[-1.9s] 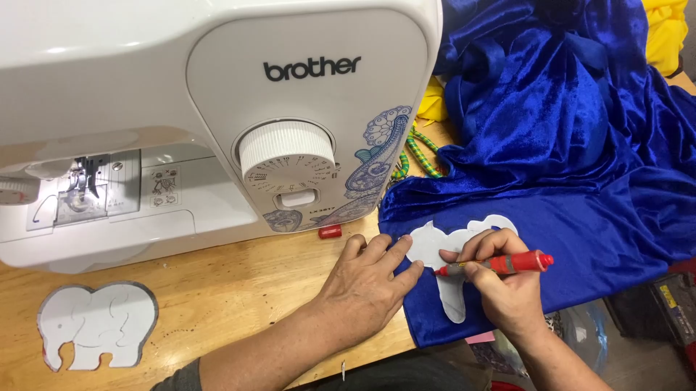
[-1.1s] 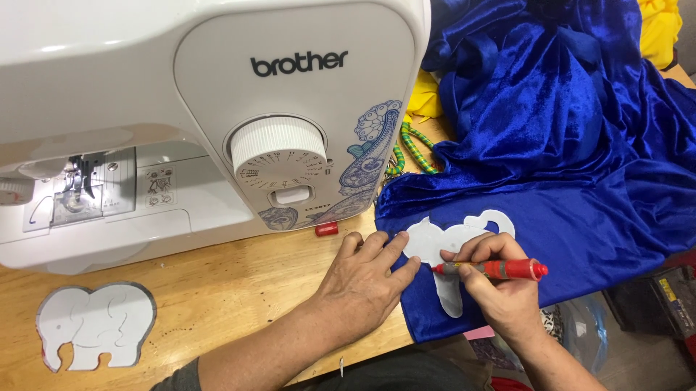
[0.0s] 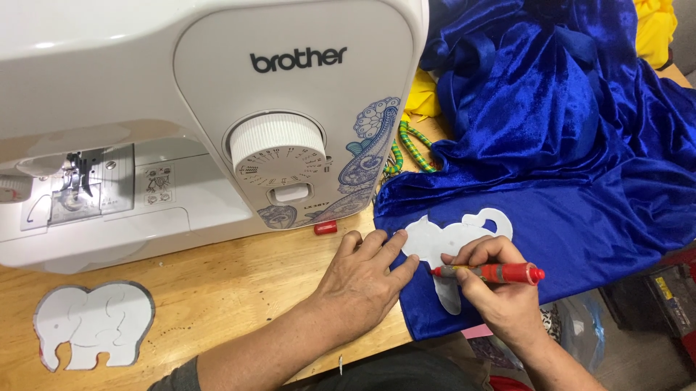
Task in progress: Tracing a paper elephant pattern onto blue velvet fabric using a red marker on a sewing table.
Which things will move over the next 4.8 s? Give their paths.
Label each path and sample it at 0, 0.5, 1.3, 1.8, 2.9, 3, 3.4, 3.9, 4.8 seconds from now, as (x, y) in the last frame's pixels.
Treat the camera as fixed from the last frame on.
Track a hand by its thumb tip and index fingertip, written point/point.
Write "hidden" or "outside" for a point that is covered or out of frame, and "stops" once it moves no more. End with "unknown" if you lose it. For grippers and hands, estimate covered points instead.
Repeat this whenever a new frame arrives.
red marker: (487, 273) (489, 275) (494, 291) (497, 289) (509, 289) (510, 288) (510, 286) (522, 257) (516, 268)
left hand: (401, 282)/(414, 256) (400, 282)/(414, 257) (403, 283)/(415, 256) (417, 275)/(417, 272) (421, 296)/(446, 278) (419, 310)/(447, 282) (418, 315)/(448, 283) (418, 309)/(450, 278) (424, 320)/(448, 285)
right hand: (459, 270)/(472, 270) (459, 271)/(474, 271) (468, 288)/(482, 285) (469, 286)/(482, 285) (486, 288)/(498, 283) (488, 285)/(499, 282) (488, 282)/(499, 279) (499, 261)/(497, 239) (496, 277)/(494, 245)

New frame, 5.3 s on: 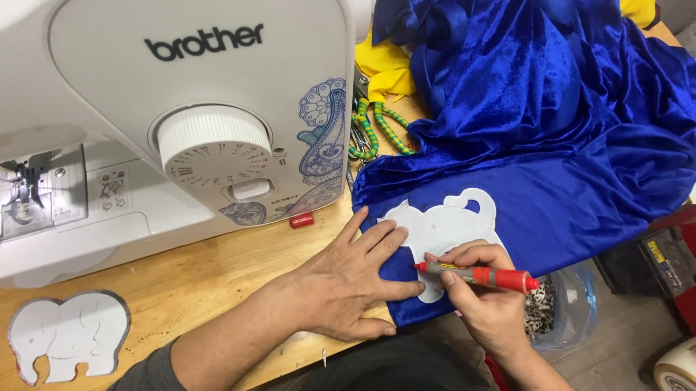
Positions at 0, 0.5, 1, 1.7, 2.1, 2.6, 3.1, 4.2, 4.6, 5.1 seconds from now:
red marker: (475, 275) (473, 279) (478, 285) (475, 285) (476, 292) (477, 295) (478, 298) (478, 305) stops
left hand: (396, 330)/(422, 291) (395, 336)/(419, 297) (397, 342)/(423, 300) (396, 343)/(420, 300) (396, 350)/(424, 303) (393, 357)/(423, 303) (408, 333)/(418, 268) (398, 314)/(427, 278) stops
right hand: (446, 275)/(458, 264) (443, 276)/(453, 269) (446, 283)/(460, 277) (447, 280)/(459, 273) (444, 288)/(455, 284) (444, 289)/(455, 286) (447, 293)/(455, 290) (445, 300)/(454, 295) stops

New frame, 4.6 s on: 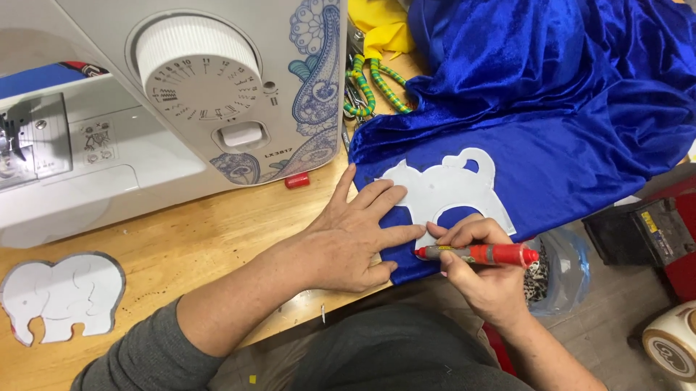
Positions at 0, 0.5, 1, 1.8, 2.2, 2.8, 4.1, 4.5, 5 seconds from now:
red marker: (476, 254) (478, 253) (478, 257) (482, 260) (484, 261) (494, 262) (521, 266) (511, 266) (562, 257)
left hand: (395, 267)/(422, 233) (394, 266)/(425, 231) (397, 263)/(425, 231) (398, 255)/(428, 234) (397, 255)/(422, 245) (402, 271)/(424, 252) (402, 277)/(427, 260) (400, 279)/(422, 251) (404, 273)/(423, 251)
right hand: (443, 252)/(454, 248) (445, 250)/(456, 245) (445, 255)/(455, 251) (449, 260)/(458, 255) (452, 262)/(461, 256) (461, 263)/(471, 256) (493, 266)/(507, 257) (482, 266)/(491, 260) (530, 253)/(545, 246)

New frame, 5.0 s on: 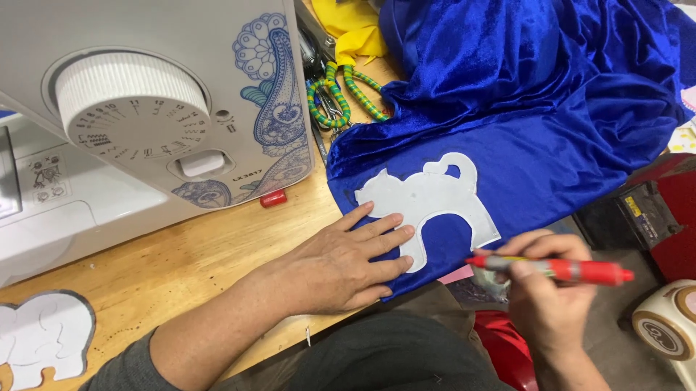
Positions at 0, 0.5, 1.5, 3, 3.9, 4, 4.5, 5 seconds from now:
red marker: (547, 268) (477, 283) (470, 280) (490, 277) (502, 260) (499, 260) (498, 264) (499, 255)
left hand: (389, 292)/(408, 266) (391, 295)/(409, 266) (389, 297)/(409, 267) (390, 296)/(409, 266) (390, 297)/(418, 266) (390, 296)/(416, 264) (392, 294)/(415, 267) (402, 298)/(422, 261)
right hand: (515, 265)/(529, 257) (446, 286)/(458, 275) (439, 283)/(450, 273) (457, 278)/(470, 270) (469, 258)/(484, 252) (467, 258)/(480, 251) (465, 261)/(479, 255) (467, 257)/(479, 249)

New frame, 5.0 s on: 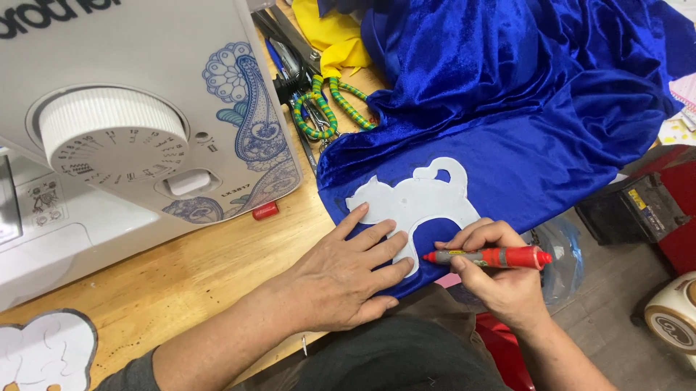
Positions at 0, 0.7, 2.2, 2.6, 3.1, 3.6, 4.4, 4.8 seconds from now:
right hand: (454, 261)/(466, 252) (449, 254)/(462, 245) (445, 248)/(458, 239) (446, 248)/(460, 239) (458, 243)/(472, 236) (453, 244)/(466, 236) (459, 245)/(476, 238) (447, 249)/(463, 242)

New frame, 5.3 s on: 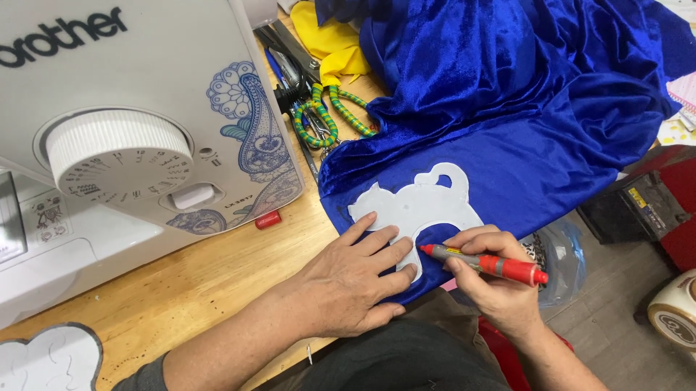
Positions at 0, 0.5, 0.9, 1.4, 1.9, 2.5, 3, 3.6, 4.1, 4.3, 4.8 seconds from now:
red marker: (483, 263) (482, 261) (487, 260) (487, 256) (487, 257) (494, 256) (513, 259) (495, 256) (491, 259) (492, 259) (500, 263)
left hand: (400, 313)/(412, 273) (401, 313)/(413, 272) (402, 312)/(413, 273) (402, 312)/(414, 273) (401, 313)/(414, 272) (410, 309)/(414, 273) (422, 304)/(419, 258) (430, 312)/(434, 249) stops
right hand: (449, 261)/(464, 254) (450, 260)/(462, 252) (454, 256)/(471, 250) (455, 254)/(470, 246) (456, 258)/(467, 250) (462, 251)/(476, 243) (480, 252)/(501, 245) (464, 252)/(477, 244) (459, 254)/(474, 247) (460, 255)/(474, 248) (468, 257)/(483, 250)

